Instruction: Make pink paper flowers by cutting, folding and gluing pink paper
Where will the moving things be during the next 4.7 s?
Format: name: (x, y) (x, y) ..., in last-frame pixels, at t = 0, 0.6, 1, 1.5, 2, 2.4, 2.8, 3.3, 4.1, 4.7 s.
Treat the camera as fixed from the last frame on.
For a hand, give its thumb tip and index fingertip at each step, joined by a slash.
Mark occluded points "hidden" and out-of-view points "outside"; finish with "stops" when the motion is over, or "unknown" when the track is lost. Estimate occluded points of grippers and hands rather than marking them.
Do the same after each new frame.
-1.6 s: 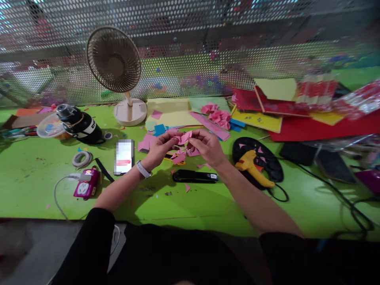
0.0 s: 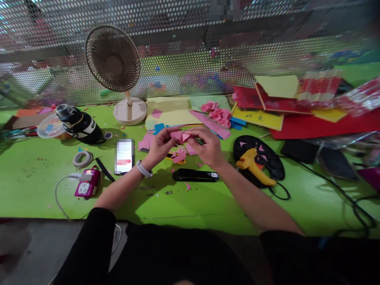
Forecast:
left hand: (178, 138)/(179, 131) (181, 139)/(179, 126) (180, 138)/(179, 125) (181, 140)/(179, 124) (180, 139)/(177, 121) (175, 135)/(177, 128) (178, 140)/(184, 134) (173, 132)/(176, 122) (172, 134)/(175, 127) (173, 134)/(176, 127)

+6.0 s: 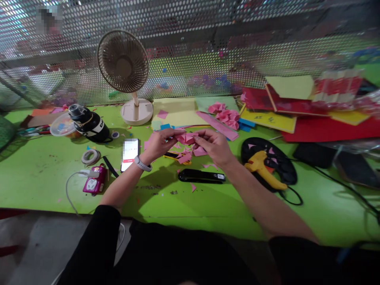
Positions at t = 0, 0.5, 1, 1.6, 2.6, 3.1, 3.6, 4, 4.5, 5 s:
folded pink paper flower: (187, 139) (186, 136) (187, 135) (188, 139) (190, 142) (190, 144) (187, 140) (185, 137) (217, 118) (195, 134)
left hand: (178, 139)/(186, 133) (180, 137)/(183, 132) (180, 137)/(184, 133) (177, 138)/(187, 133) (181, 142)/(185, 137) (182, 150)/(189, 138) (177, 142)/(184, 144) (177, 140)/(178, 143) (175, 130)/(173, 132) (173, 134)/(173, 129)
right hand: (192, 138)/(190, 137) (196, 136)/(191, 133) (196, 136)/(191, 135) (194, 138)/(186, 133) (193, 141)/(186, 138) (188, 148)/(181, 149) (190, 141)/(185, 139) (190, 140)/(190, 142) (215, 121)/(215, 124) (201, 137)/(200, 138)

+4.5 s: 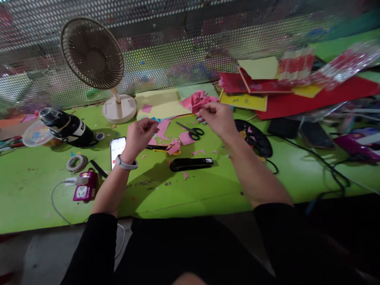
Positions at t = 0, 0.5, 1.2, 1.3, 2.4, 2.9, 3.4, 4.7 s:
folded pink paper flower: (198, 107) (180, 125) (175, 129) stops
black-handled scissors: (191, 131) (191, 131) (191, 131) (192, 132) (194, 133) (199, 132) (196, 125) (173, 143)
small pink paper piece: (174, 148) (174, 148) (174, 148) (174, 145) (162, 123) (155, 121) (158, 123) (155, 132)
left hand: (159, 124)/(158, 126) (158, 128)/(157, 123) (166, 140)/(163, 141) (170, 138)/(165, 144) (167, 127)/(164, 132) (162, 125)/(161, 129) (166, 126)/(166, 130) (165, 137)/(164, 140)
right hand: (196, 110)/(197, 113) (186, 127)/(185, 129) (173, 144)/(180, 145) (175, 141)/(182, 141) (199, 139)/(201, 133) (207, 140)/(210, 140) (198, 135)/(201, 129) (177, 158)/(182, 152)

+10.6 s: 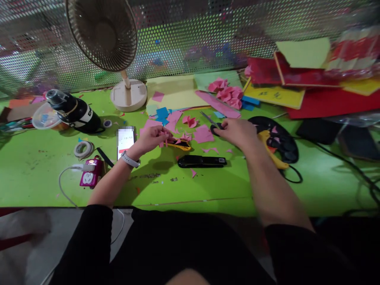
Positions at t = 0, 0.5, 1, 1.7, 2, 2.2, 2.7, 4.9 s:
small pink paper piece: (168, 137) (167, 141) (173, 132) (178, 132) (179, 134) (182, 134) (185, 136) (171, 130)
left hand: (172, 135)/(172, 136) (169, 145)/(171, 145) (169, 124)/(173, 125) (178, 134)/(178, 132) (179, 136)/(179, 133) (178, 133)/(178, 132) (180, 137)/(178, 137) (169, 126)/(169, 128)
right hand: (212, 130)/(220, 132) (213, 133)/(220, 134) (180, 141)/(181, 134) (179, 138)/(184, 138) (183, 137)/(187, 137) (184, 135)/(188, 135) (186, 134)/(190, 134) (217, 118)/(217, 111)

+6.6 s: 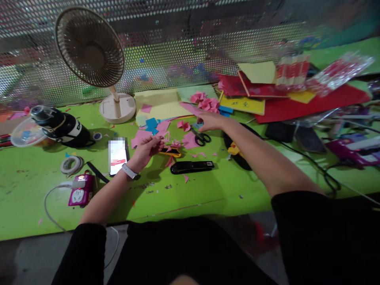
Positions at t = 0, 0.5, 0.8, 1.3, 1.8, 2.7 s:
right hand: (199, 131)/(197, 124) (198, 127)/(198, 125) (200, 126)/(198, 122) (198, 128)/(201, 125) (183, 134)/(183, 123) (165, 143)/(166, 133)

